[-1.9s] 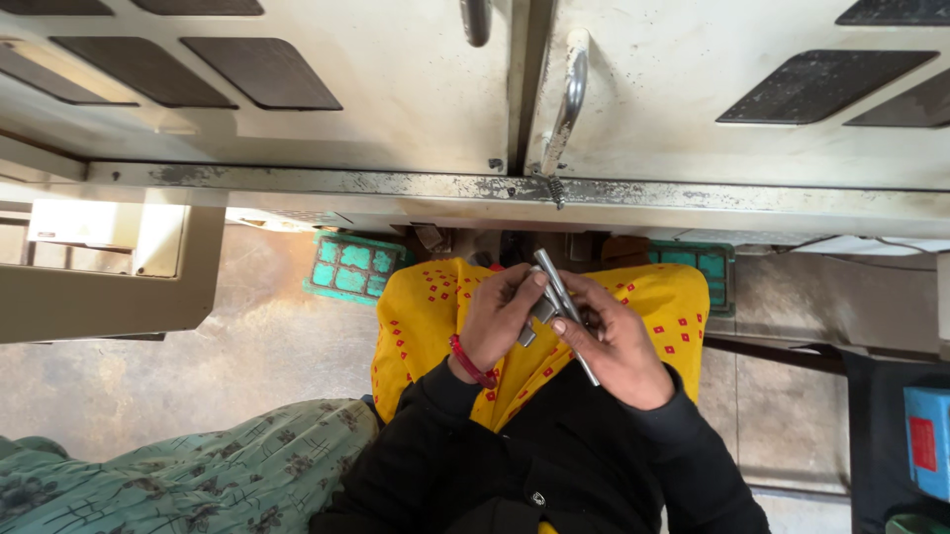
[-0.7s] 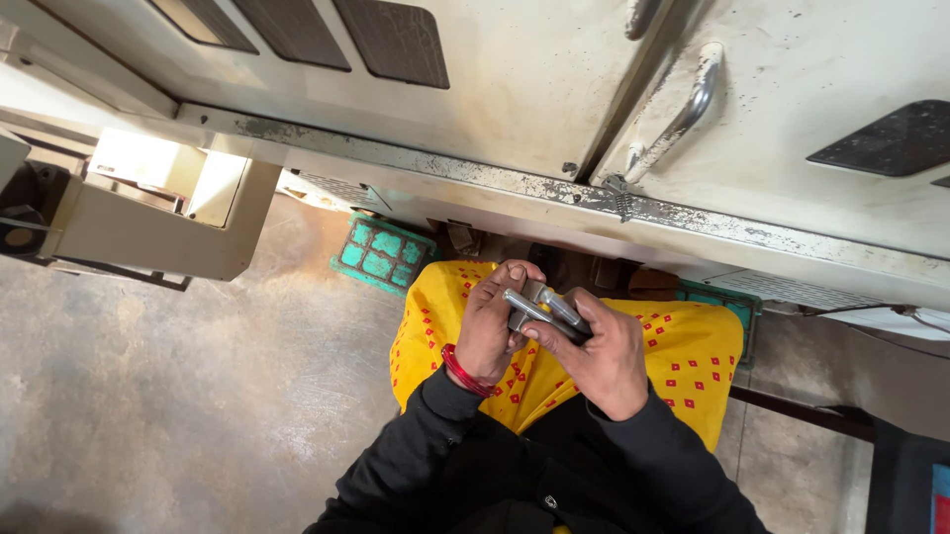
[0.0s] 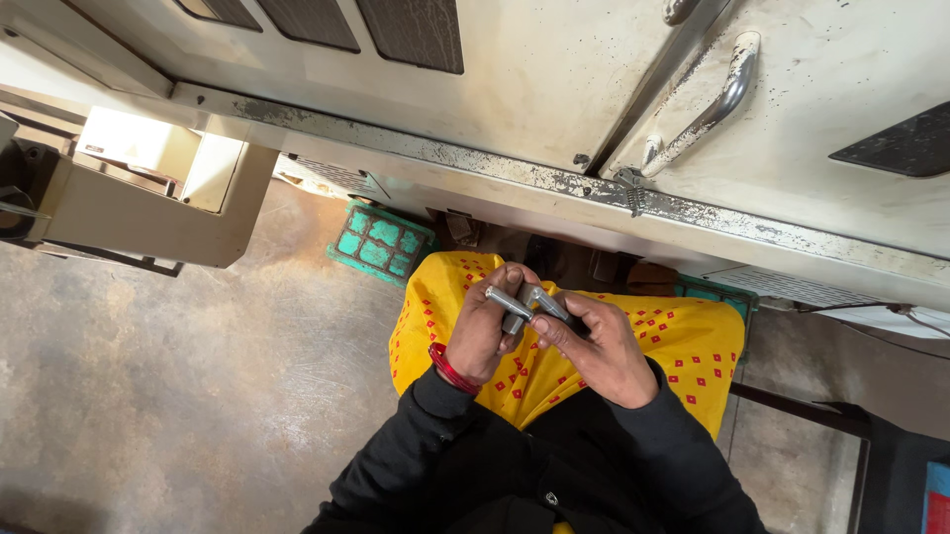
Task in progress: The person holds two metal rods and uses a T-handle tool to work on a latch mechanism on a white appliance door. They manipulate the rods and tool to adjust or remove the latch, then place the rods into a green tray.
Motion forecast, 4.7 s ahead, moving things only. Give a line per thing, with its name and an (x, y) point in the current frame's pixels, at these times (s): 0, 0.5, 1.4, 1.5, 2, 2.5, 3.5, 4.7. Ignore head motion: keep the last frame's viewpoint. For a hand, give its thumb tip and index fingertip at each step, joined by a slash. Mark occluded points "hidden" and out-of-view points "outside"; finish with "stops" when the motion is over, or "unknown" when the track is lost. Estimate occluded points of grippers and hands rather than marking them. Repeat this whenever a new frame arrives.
flat slotted steel gauge: (517, 314) (502, 300) (553, 307) (543, 302) (540, 275) (596, 291) (661, 319) (585, 286)
pair of shiny steel rods: (537, 309) (558, 310) (568, 313) (590, 297) outside (935, 496) hidden hidden
left hand: (511, 272)/(531, 288) (495, 268)/(513, 277) (520, 279)/(534, 290) (499, 277)/(517, 282) (486, 243)/(501, 250) (534, 247)/(547, 257) (593, 274)/(598, 283) (537, 236)/(549, 248)
right hand: (534, 325)/(542, 328) (544, 325)/(550, 301) (523, 334)/(559, 335) (548, 318)/(572, 328) outside (937, 490)/(946, 492) outside outside

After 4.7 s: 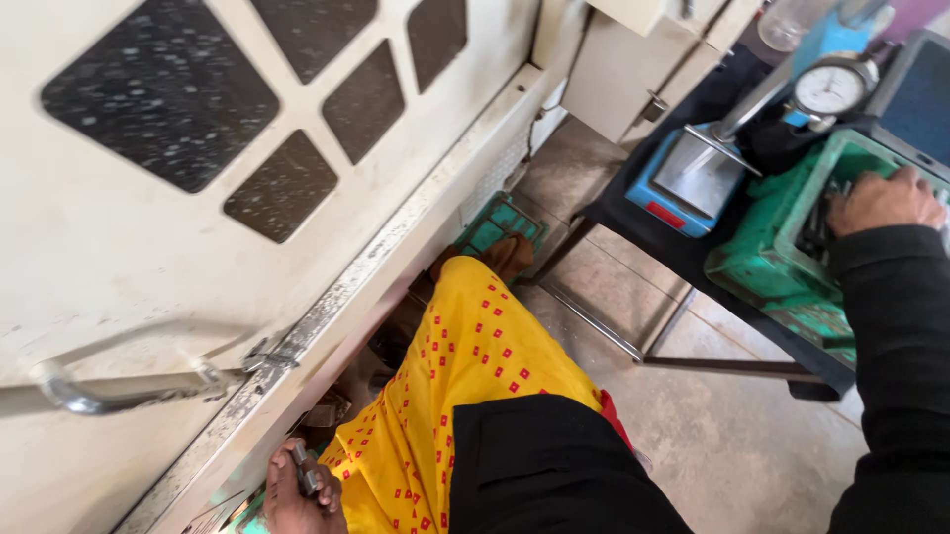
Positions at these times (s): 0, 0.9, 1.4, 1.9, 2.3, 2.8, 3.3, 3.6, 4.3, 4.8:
flat slotted steel gauge: (306, 472) (303, 472) (434, 429) (563, 245) (656, 187) (592, 213) stops
stepped steel rod: hidden hidden hidden (594, 312) (654, 242) (621, 277) (382, 490) outside outside outside
stepped steel rod: hidden hidden hidden (601, 316) (658, 247) (627, 280) (391, 485) outside (370, 402) (220, 407)
left hand: (277, 455)/(298, 443) (279, 458)/(298, 447) (421, 416)/(429, 401) (418, 421)/(426, 396) (400, 433)/(412, 416) (428, 425)/(439, 408) (380, 504)/(400, 467) (355, 533)/(370, 511) outside outside
right hand: (832, 197)/(870, 194) (890, 169)/(889, 168) (527, 358)/(512, 366) (609, 254)/(602, 254) (687, 185)/(671, 189) (630, 209)/(610, 218) outside outside (359, 453)/(353, 456) (165, 437)/(172, 402)

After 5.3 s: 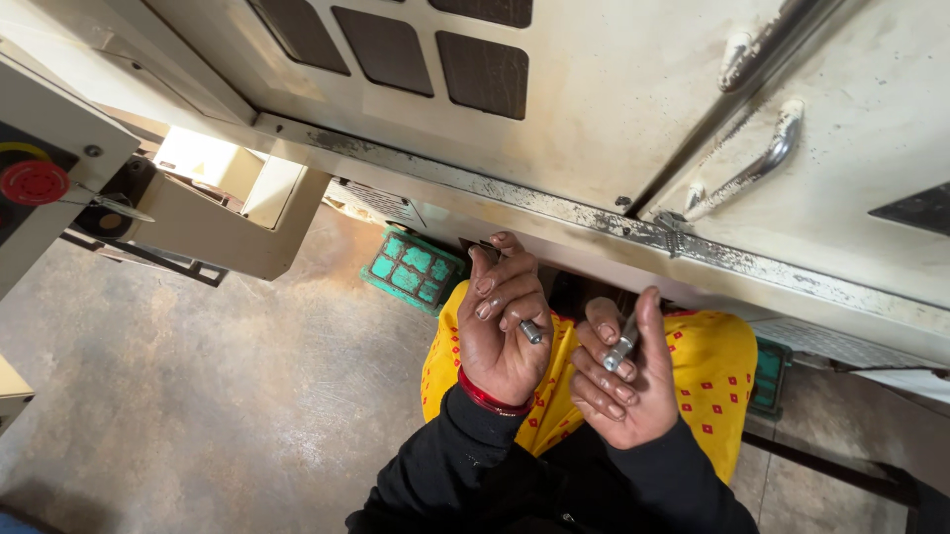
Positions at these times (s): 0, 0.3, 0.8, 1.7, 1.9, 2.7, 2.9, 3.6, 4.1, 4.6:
stepped steel rod: (511, 294) (518, 302) (634, 150) (687, 113) (685, 119) (696, 121) (695, 120) (698, 126) (698, 129) (700, 136)
stepped steel rod: (625, 341) (625, 339) (840, 240) (791, 184) (786, 191) (784, 195) (781, 194) (783, 198) (778, 203) (769, 207)
left hand: (474, 250)/(490, 243) (478, 257)/(494, 251) (706, 157)/(716, 51) (760, 54)/(807, 89) (753, 56)/(794, 102) (762, 54)/(804, 94) (761, 55)/(804, 94) (766, 74)/(802, 105) (764, 84)/(799, 95) (749, 86)/(784, 106)
right hand: (656, 291)/(617, 342) (656, 287)/(620, 341) (827, 196)/(778, 172) (831, 145)/(738, 208) (828, 143)/(734, 203) (831, 159)/(717, 188) (829, 160)/(718, 183) (833, 170)/(721, 198) (823, 183)/(716, 217) (814, 193)/(712, 234)

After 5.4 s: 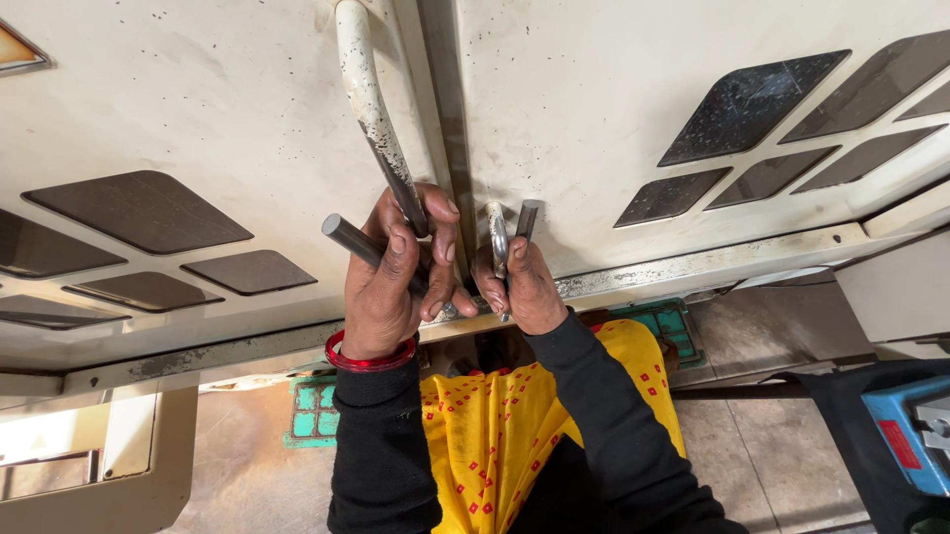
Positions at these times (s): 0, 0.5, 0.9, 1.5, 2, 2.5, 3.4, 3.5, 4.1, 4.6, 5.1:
stepped steel rod: (390, 267) (393, 268) (394, 265) (393, 269) (393, 268) (396, 266) (393, 267) (395, 267) (390, 264) (382, 300) (374, 243)
left hand: (389, 228)/(446, 209) (390, 229)/(446, 210) (397, 226)/(448, 206) (398, 229)/(447, 204) (397, 228)/(446, 203) (402, 226)/(451, 201) (404, 228)/(451, 200) (404, 229)/(452, 199) (385, 221)/(445, 192) (295, 246)/(401, 176) (256, 205)/(405, 101)
right hand: (527, 246)/(500, 290) (528, 244)/(501, 290) (529, 244)/(503, 289) (530, 243)/(496, 284) (529, 242)/(496, 285) (530, 241)/(498, 285) (531, 240)/(489, 276) (532, 239)/(484, 269) (529, 237)/(492, 272) stops

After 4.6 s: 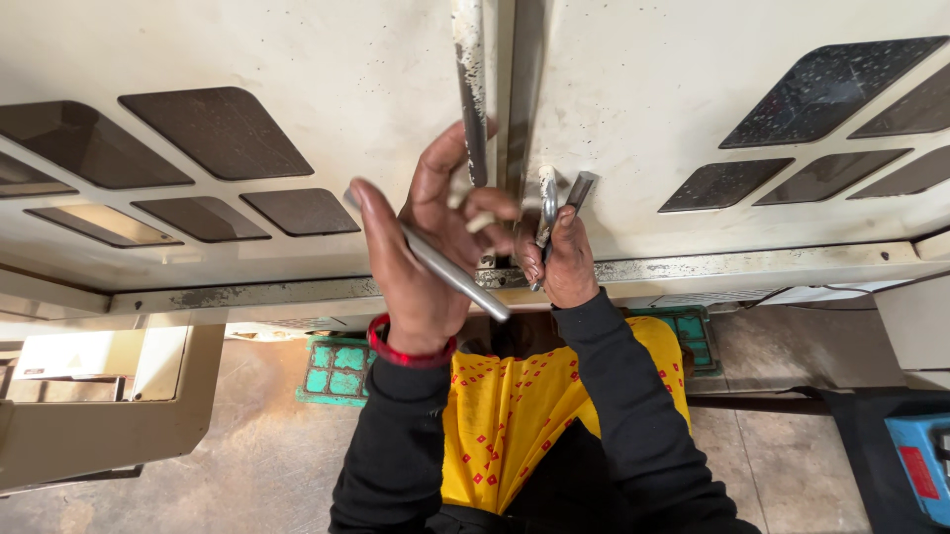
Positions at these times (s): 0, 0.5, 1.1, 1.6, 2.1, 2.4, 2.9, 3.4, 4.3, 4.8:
stepped steel rod: (429, 255) (436, 192) stops
stepped steel rod: (561, 231) (554, 235) (563, 245) (619, 272) (561, 255) (556, 252) stops
left hand: (356, 189)/(463, 136) (336, 135)/(484, 55) (345, 134)/(512, 113) (348, 128)/(510, 119) (338, 127)/(515, 121) (335, 125)/(511, 118) (352, 134)/(511, 114) stops
right hand: (573, 216)/(531, 247) (564, 220)/(530, 254) (587, 224)/(533, 245) (670, 240)/(569, 198) (590, 211)/(540, 250) (587, 205)/(540, 250) (592, 205)/(539, 245) (589, 205)/(538, 245) stops

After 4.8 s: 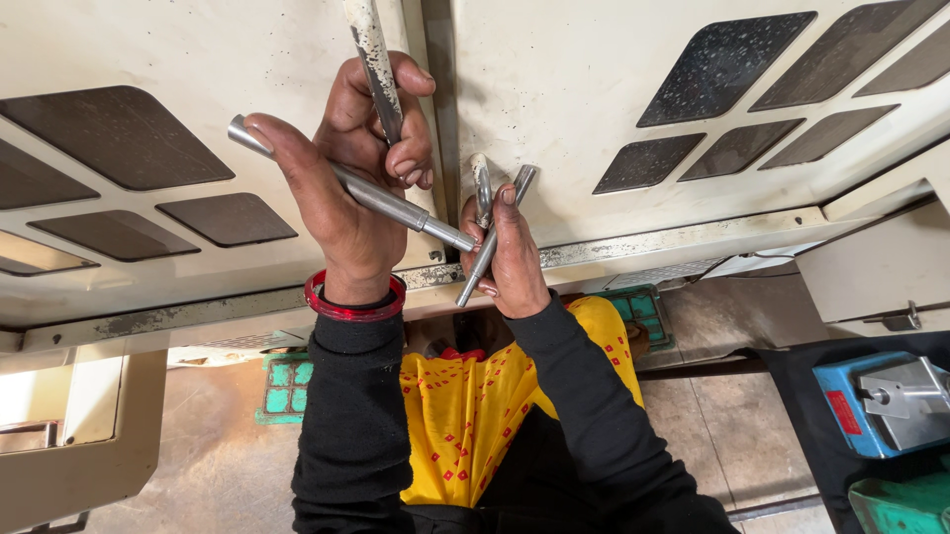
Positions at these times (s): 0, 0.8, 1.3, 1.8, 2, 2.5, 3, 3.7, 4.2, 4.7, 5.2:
left hand: (244, 141)/(419, 105) (237, 144)/(417, 103) (239, 146)/(413, 104) (235, 143)/(413, 100) (233, 144)/(413, 101) (239, 144)/(415, 99) (251, 139)/(415, 96) (253, 140)/(414, 97) (254, 135)/(416, 95) (258, 133)/(421, 96) (264, 132)/(427, 98)

